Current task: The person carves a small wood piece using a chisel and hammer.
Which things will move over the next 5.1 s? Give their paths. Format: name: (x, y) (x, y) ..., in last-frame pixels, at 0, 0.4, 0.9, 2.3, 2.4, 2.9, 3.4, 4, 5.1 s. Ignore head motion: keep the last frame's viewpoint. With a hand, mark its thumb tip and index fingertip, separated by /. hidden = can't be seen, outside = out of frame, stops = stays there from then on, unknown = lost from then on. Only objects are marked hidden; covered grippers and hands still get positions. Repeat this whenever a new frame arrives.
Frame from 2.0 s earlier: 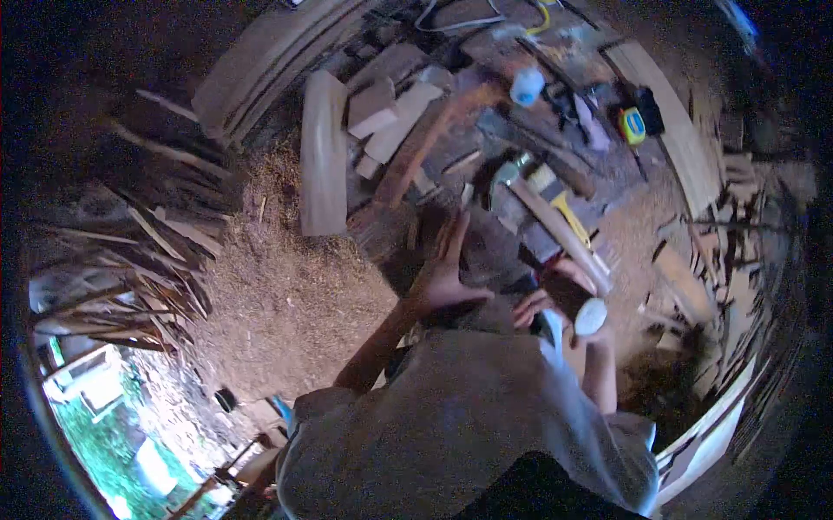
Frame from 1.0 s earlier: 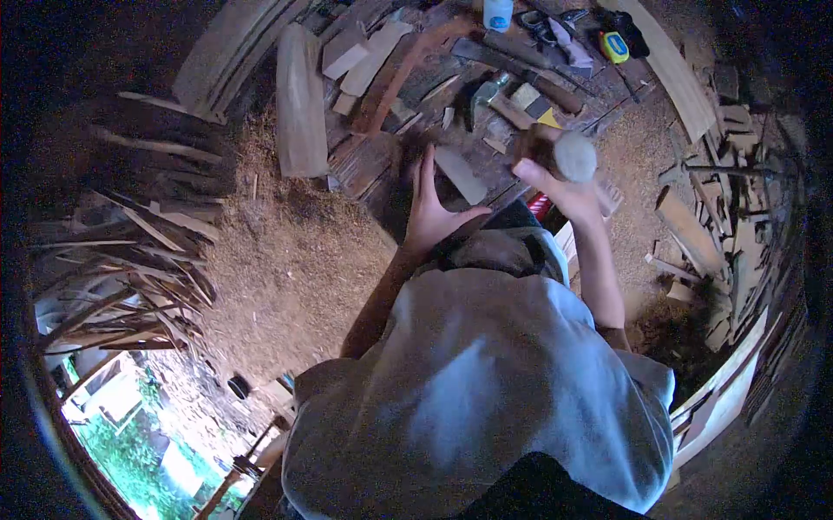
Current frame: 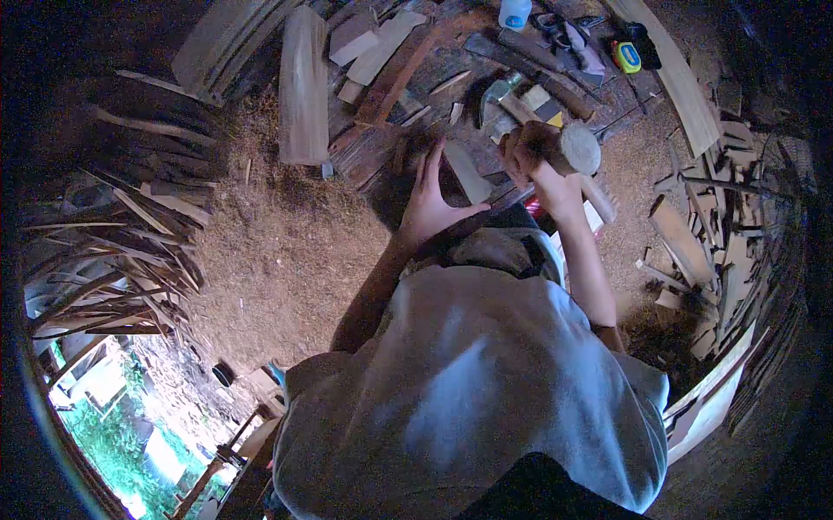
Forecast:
chisel with thick wooden handle: (547, 147) (533, 151) (539, 164) (533, 164) (525, 158) (534, 163) (547, 155) (544, 153) (555, 165)
right hand: (516, 151)/(526, 161) (501, 164)/(513, 140) (499, 183)/(519, 174) (499, 181)/(508, 156) (491, 179)/(504, 152) (507, 166)/(510, 161) (522, 160)/(525, 163) (520, 159)/(521, 159) (533, 151)/(535, 154)

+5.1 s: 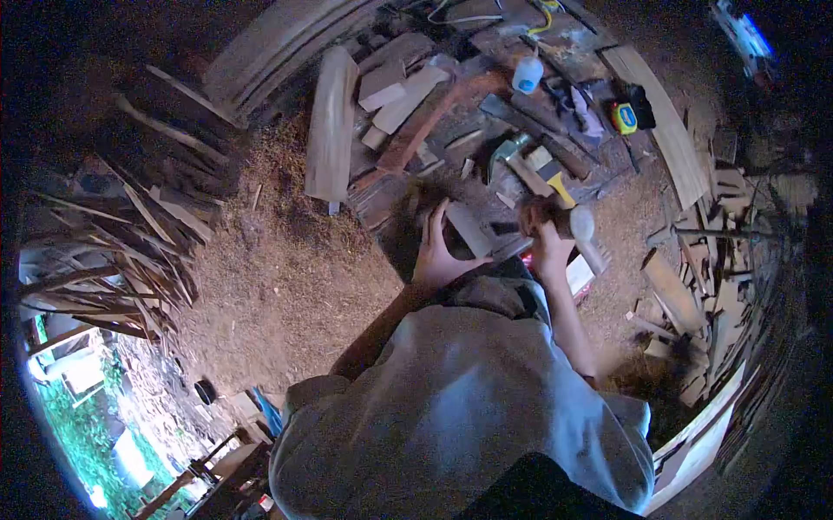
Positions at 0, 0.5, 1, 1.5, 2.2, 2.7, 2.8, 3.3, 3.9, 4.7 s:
chisel with thick wooden handle: (552, 221) (549, 221) (539, 229) (538, 233) (539, 241) (541, 243) (540, 244) (537, 242) (539, 236) (541, 213)
carved wood block: (465, 231) (468, 234) (467, 232) (468, 233) (467, 233) (468, 233) (468, 233) (468, 233) (470, 229) (480, 221)
left hand: (489, 260)/(448, 199) (493, 252)/(447, 201) (495, 255)/(442, 203) (497, 258)/(438, 204) (496, 254)/(438, 205) (497, 254)/(440, 204) (496, 254)/(439, 204) (493, 255)/(439, 204) (496, 250)/(442, 199) (504, 246)/(458, 190)
right hand: (534, 208)/(535, 211) (523, 199)/(529, 200) (504, 215)/(509, 203) (510, 213)/(515, 200) (513, 222)/(516, 213) (517, 224)/(516, 227) (508, 224)/(511, 222) (514, 221)/(516, 222) (509, 214)/(512, 207) (507, 206)/(517, 190)

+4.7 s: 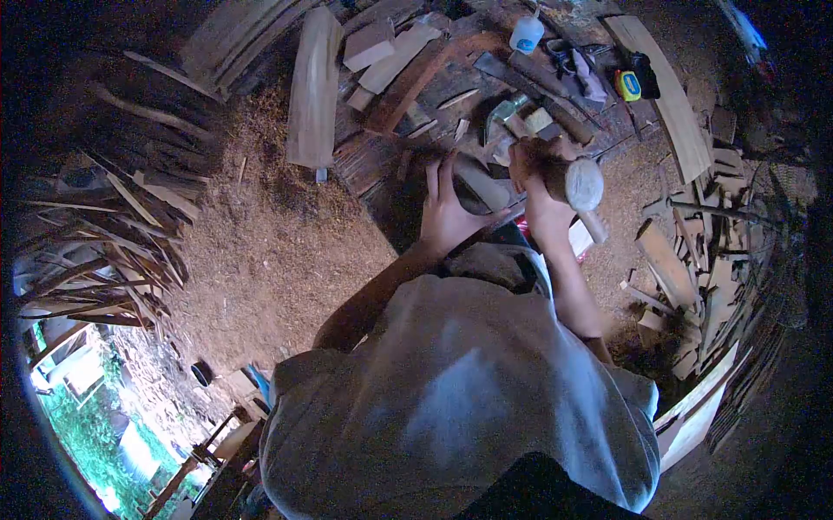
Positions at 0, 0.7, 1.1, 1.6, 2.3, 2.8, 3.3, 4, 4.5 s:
chisel with thick wooden handle: (547, 177) (550, 191) (554, 191) (557, 197) (557, 180) (567, 175) (558, 167) (569, 187) (610, 186)
carved wood block: (478, 185) (476, 188) (476, 189) (477, 188) (480, 187) (484, 189) (482, 189) (487, 189) (458, 187)
left hand: (503, 212)/(453, 151) (502, 211)/(449, 154) (503, 211)/(448, 153) (503, 210)/(448, 156) (507, 213)/(456, 152) (506, 217)/(460, 154) (506, 215)/(458, 155) (511, 218)/(467, 151) (474, 215)/(440, 145)
right hand: (509, 168)/(519, 151) (524, 169)/(533, 182) (532, 174)/(543, 187) (539, 175)/(549, 190) (532, 169)/(538, 171) (548, 160)/(555, 147) (551, 145)/(553, 141) (521, 168)/(541, 146) (630, 160)/(622, 166)

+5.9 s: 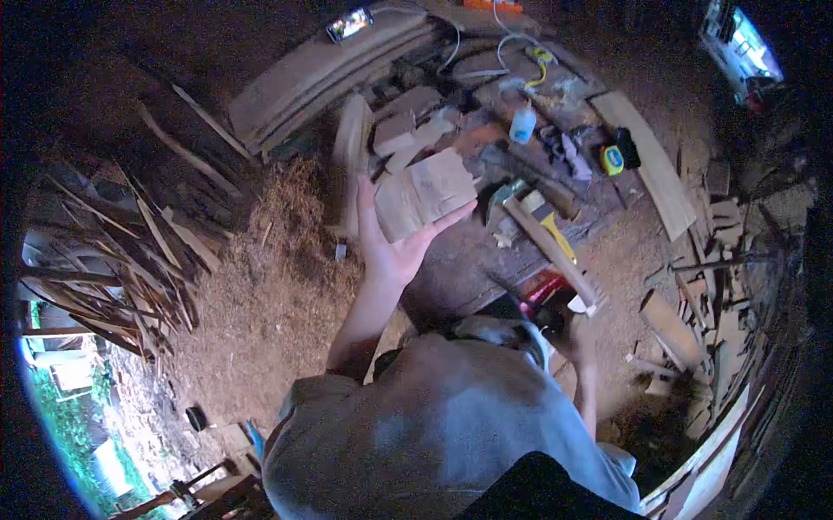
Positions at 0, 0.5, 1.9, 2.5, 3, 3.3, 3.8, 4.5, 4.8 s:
chisel with thick wooden handle: (547, 313) (509, 275) (493, 258) (570, 205) (540, 202) stops
carved wood block: (423, 194) (439, 179) (466, 248) stops
wide wooden plank: (349, 159) (349, 159) (349, 159) (349, 159) (352, 155) (349, 166) (332, 180) (304, 193) (337, 178)
left hand: (357, 176)/(423, 152) (385, 173)/(406, 153) (398, 257)/(403, 252) (431, 229)/(433, 227) (366, 178)/(331, 158) (364, 181)/(327, 164) (332, 196)/(328, 190) (303, 200)/(296, 196) (334, 184)/(339, 183)
right hand: (546, 334)/(556, 313) (502, 301)/(515, 269) (482, 275)/(497, 239) (562, 227)/(564, 205) (546, 222)/(544, 202) (550, 248)/(548, 231) (566, 273)/(567, 259) (549, 268)/(553, 245) (554, 270)/(552, 251)

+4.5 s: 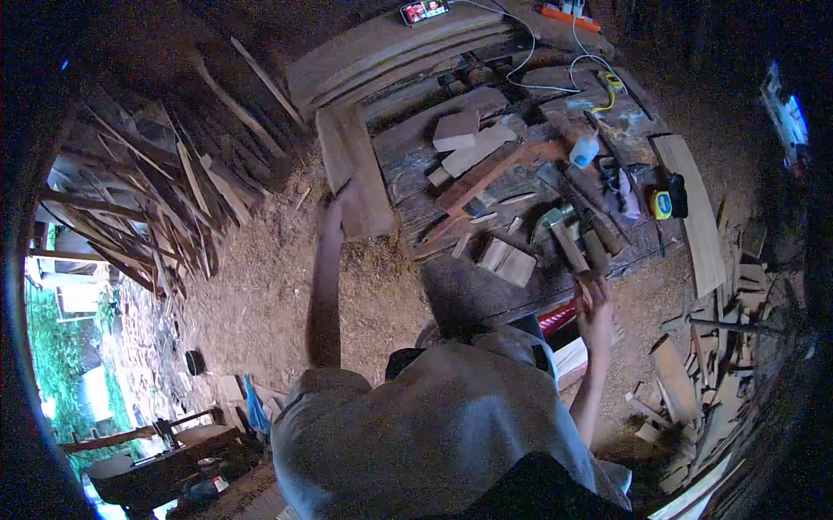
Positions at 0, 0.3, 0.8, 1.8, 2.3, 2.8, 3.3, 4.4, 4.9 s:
wide wooden plank: (354, 172) (391, 163) (403, 174) (409, 184) stops
small thick wood block: (456, 131) (456, 131) (456, 131) (456, 131) (456, 131) (451, 122) (392, 130) stops
left hand: (354, 181)/(346, 174) (389, 171)/(392, 170) (398, 189)/(399, 187) (404, 202)/(400, 199) (441, 167)/(408, 118) (446, 151)/(458, 105) (394, 152)/(388, 107) (481, 160)/(476, 137) (495, 164)/(481, 136)
right hand: (581, 300)/(590, 278) (586, 303)/(587, 284) (576, 309)/(580, 291) (571, 301)/(573, 284) (575, 303)/(577, 281) (592, 311)/(595, 299) (579, 291)/(580, 276) (567, 292)/(566, 274) (568, 289)/(565, 279)

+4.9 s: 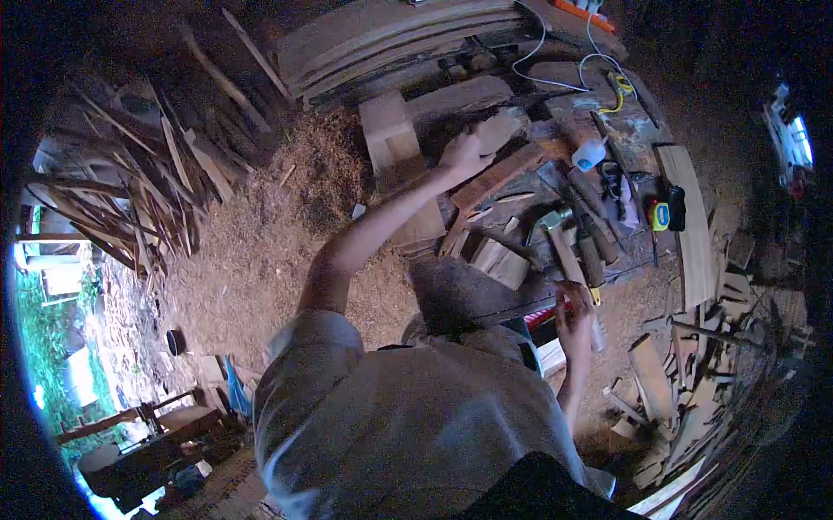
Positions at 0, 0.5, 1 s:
thin flat wood slat: (488, 136) (439, 143) (410, 151)
left hand: (495, 159)/(483, 128) (427, 168)/(428, 129) (398, 164)/(387, 129)
right hand: (563, 298)/(561, 288) (565, 299)/(563, 288) (532, 260)/(528, 243)

